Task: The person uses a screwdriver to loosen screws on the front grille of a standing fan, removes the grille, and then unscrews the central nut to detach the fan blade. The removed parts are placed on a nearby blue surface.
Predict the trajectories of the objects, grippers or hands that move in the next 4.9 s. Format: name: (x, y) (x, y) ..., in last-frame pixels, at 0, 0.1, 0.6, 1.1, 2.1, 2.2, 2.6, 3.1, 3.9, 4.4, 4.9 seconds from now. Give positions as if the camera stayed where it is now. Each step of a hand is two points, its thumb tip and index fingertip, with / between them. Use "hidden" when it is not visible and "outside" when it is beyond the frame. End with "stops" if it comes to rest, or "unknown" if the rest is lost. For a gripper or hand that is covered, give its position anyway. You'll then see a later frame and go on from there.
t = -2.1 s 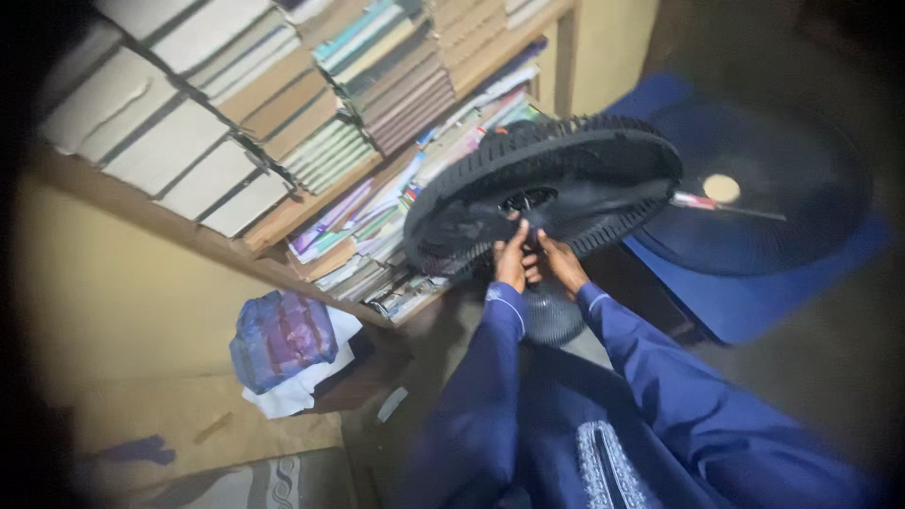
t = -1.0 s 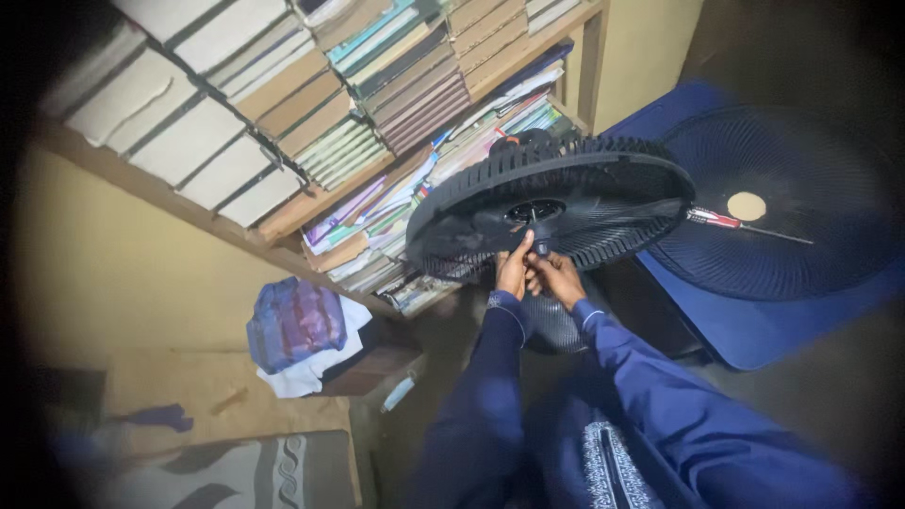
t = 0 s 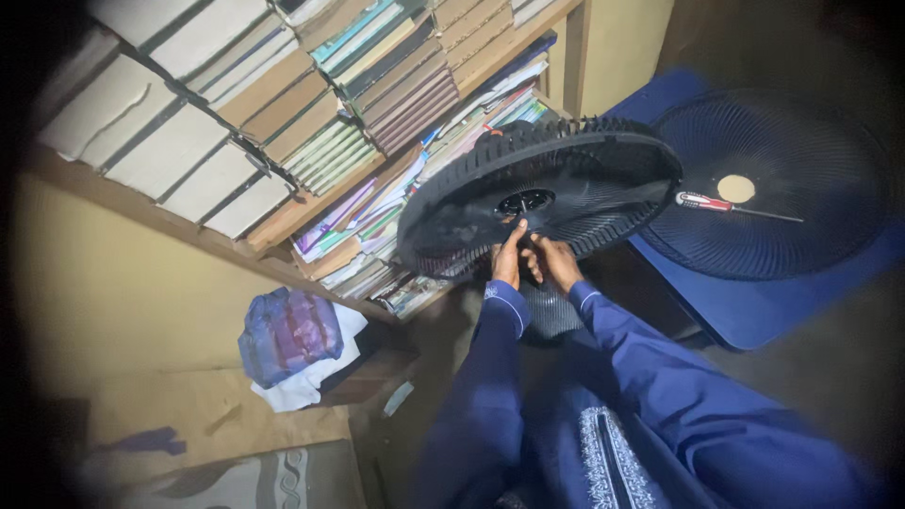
left hand: (524, 223)/(529, 235) (518, 224)/(516, 218) (525, 224)/(524, 236) (525, 220)/(524, 225) (531, 226)/(531, 223) (533, 225)/(530, 229) (522, 220)/(530, 244) (515, 228)/(516, 224) (517, 228)/(516, 228) (521, 226)/(519, 225) (524, 227)/(524, 225)
right hand: (534, 232)/(523, 252) (530, 238)/(518, 257) (517, 240)/(536, 257) (516, 246)/(536, 249) (553, 235)/(528, 231) (554, 234)/(531, 229) (558, 220)/(531, 248) (531, 238)/(530, 251) stops

